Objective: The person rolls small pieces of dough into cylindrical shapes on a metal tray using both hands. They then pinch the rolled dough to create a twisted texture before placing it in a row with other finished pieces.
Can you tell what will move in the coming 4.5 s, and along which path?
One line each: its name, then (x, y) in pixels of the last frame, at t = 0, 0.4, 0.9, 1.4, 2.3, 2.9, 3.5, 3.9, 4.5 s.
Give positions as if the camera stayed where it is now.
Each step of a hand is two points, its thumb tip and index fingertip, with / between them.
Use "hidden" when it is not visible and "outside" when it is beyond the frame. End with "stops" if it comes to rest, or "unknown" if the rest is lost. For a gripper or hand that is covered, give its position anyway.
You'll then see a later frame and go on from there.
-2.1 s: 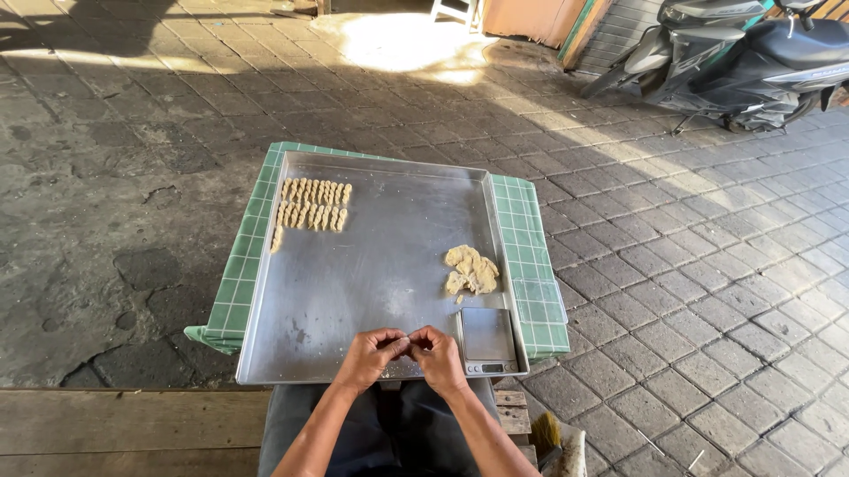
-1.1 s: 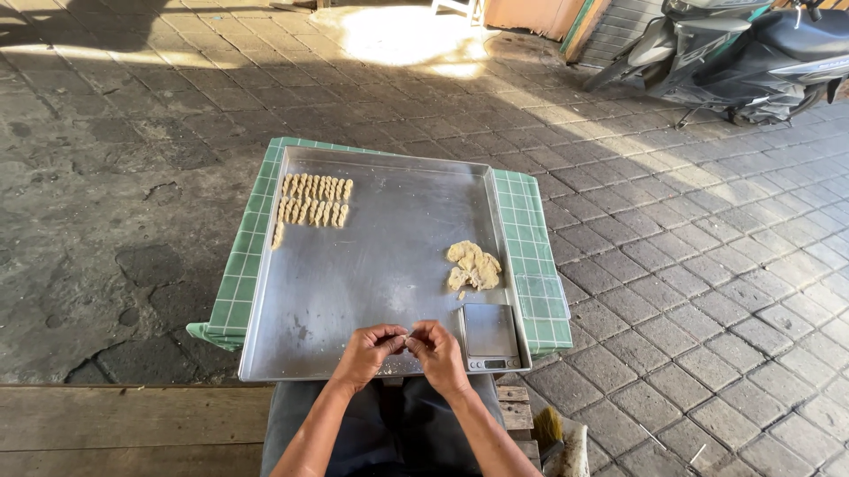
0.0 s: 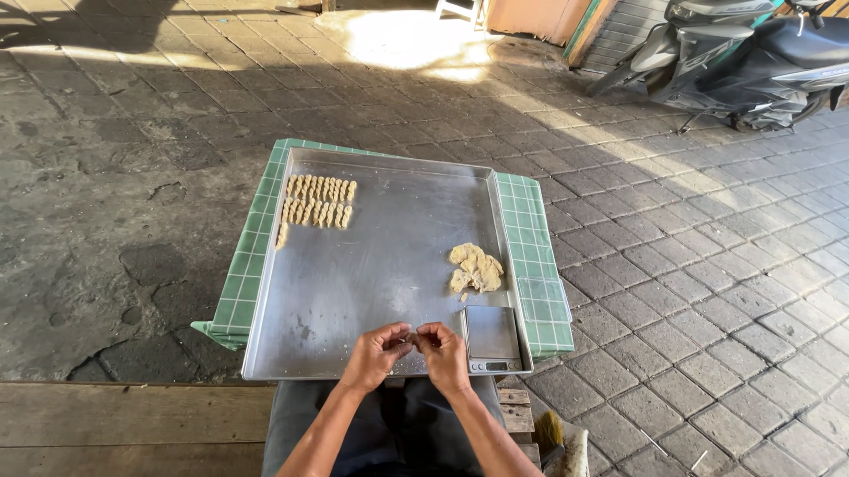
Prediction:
small piece of pale dough: (413, 334) (399, 335) (406, 336) (406, 340) (422, 362) (419, 378) (419, 385) (420, 386) (418, 398)
left hand: (412, 348)/(412, 326) (405, 337)/(402, 329) (408, 342)/(408, 329) (405, 341)/(407, 331) (417, 364)/(425, 374) (415, 380)/(424, 382) (418, 383)/(424, 397) (423, 391)/(439, 383) (427, 391)/(450, 381)
right hand: (415, 337)/(415, 334) (405, 349)/(403, 336) (412, 338)/(411, 338) (405, 344)/(409, 344) (419, 374)/(427, 359) (419, 388)/(426, 390) (423, 391)/(424, 393) (425, 391)/(425, 386) (421, 404)/(426, 397)

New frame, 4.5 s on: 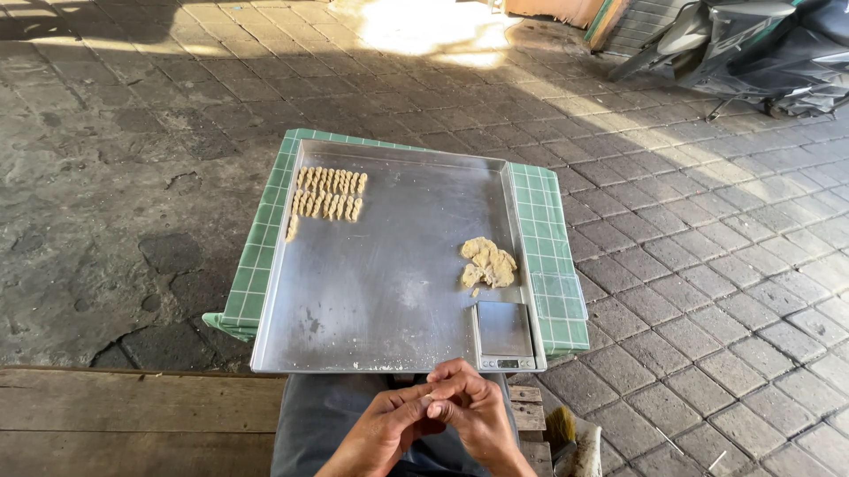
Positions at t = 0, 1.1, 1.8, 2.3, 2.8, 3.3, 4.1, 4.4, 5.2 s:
left hand: (435, 395)/(459, 385) (420, 403)/(427, 388) (391, 362)/(402, 313) (434, 418)/(421, 324) (435, 440)/(423, 342) (422, 414)/(417, 337) (410, 449)/(421, 334) (387, 407)/(398, 314) (401, 322)/(401, 248)
right hand: (429, 408)/(434, 400) (418, 416)/(426, 412) (448, 344)/(449, 296) (474, 411)/(455, 323) (479, 372)/(458, 302) (466, 395)/(448, 320) (456, 403)/(436, 318) (429, 405)/(413, 321) (464, 370)/(442, 297)

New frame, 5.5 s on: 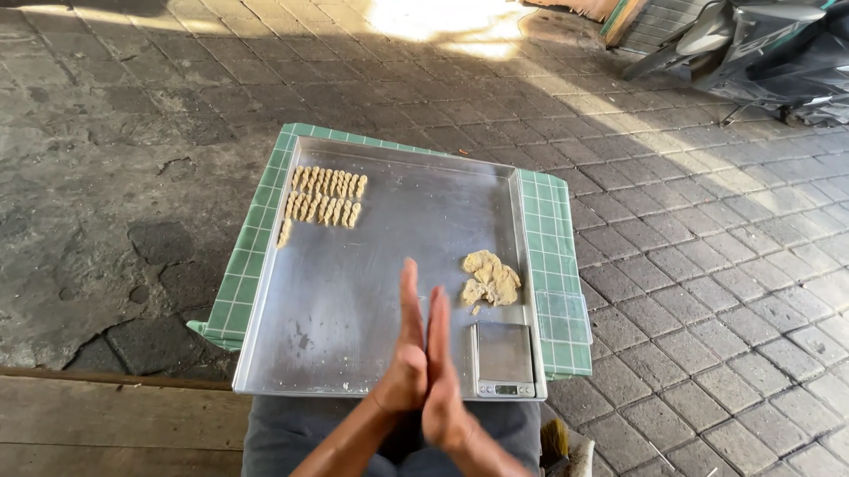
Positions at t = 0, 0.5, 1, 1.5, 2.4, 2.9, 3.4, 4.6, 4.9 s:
left hand: (398, 349)/(397, 269) (384, 356)/(389, 274) (407, 373)/(403, 290) (385, 333)/(390, 267) (410, 367)/(411, 291) (397, 332)/(402, 273) (385, 310)/(392, 252) (395, 332)/(411, 277) (378, 302)/(422, 279)
right hand: (465, 380)/(449, 299) (442, 408)/(428, 315) (456, 354)/(439, 285) (449, 351)/(448, 278) (467, 328)/(441, 273) (440, 373)/(435, 295) (435, 364)/(431, 283) (449, 298)/(446, 247) (415, 331)/(430, 271)

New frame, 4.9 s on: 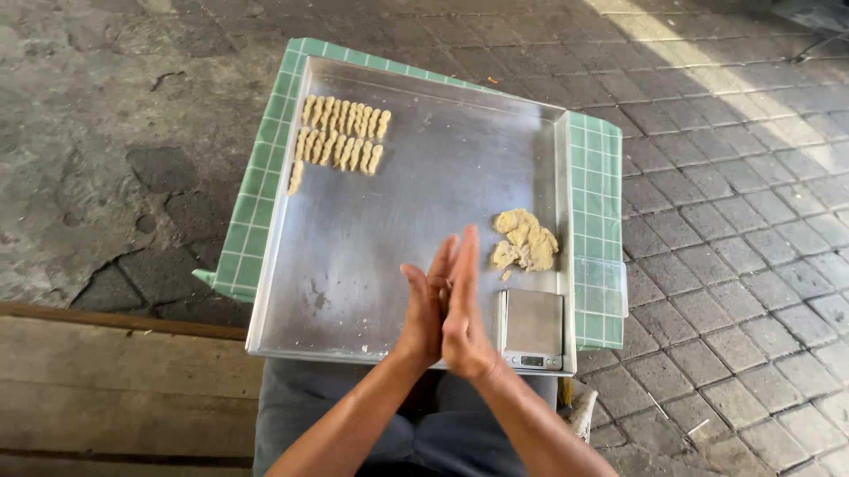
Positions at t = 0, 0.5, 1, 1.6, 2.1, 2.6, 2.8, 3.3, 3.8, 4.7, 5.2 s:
small piece of pale dough: (443, 294) (438, 305) (429, 303) (437, 298) (417, 302) (442, 344) (449, 335) (452, 331) (456, 327) (458, 331) (462, 319)
left hand: (406, 276)/(454, 246) (390, 282)/(436, 271) (436, 304)/(436, 297) (437, 302)/(437, 293) (422, 290)/(439, 279) (421, 312)/(430, 258) (427, 320)/(439, 259) (427, 320)/(432, 258) (435, 330)/(440, 256) stops
right hand: (453, 324)/(470, 246) (439, 318)/(440, 294) (436, 309)/(431, 299) (436, 305)/(435, 291) (422, 318)/(422, 300) (452, 355)/(449, 285) (449, 333)/(452, 283) (456, 365)/(457, 290) (477, 316)/(478, 257) (508, 293)/(495, 229) (501, 309)/(488, 238)

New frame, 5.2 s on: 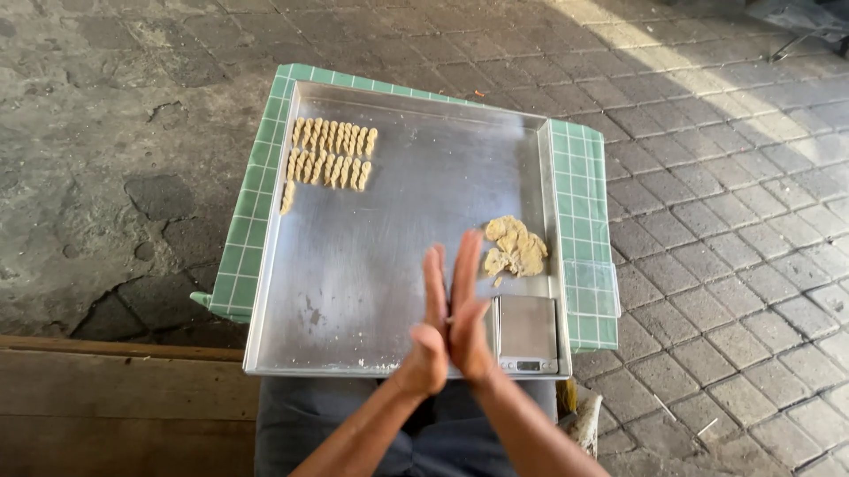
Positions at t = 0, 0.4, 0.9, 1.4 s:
left hand: (422, 336)/(427, 255) (412, 320)/(421, 250) (425, 330)/(429, 261) (404, 298)/(413, 243)
right hand: (486, 309)/(472, 241) (474, 334)/(462, 258) (469, 324)/(464, 257) (466, 316)/(460, 255)

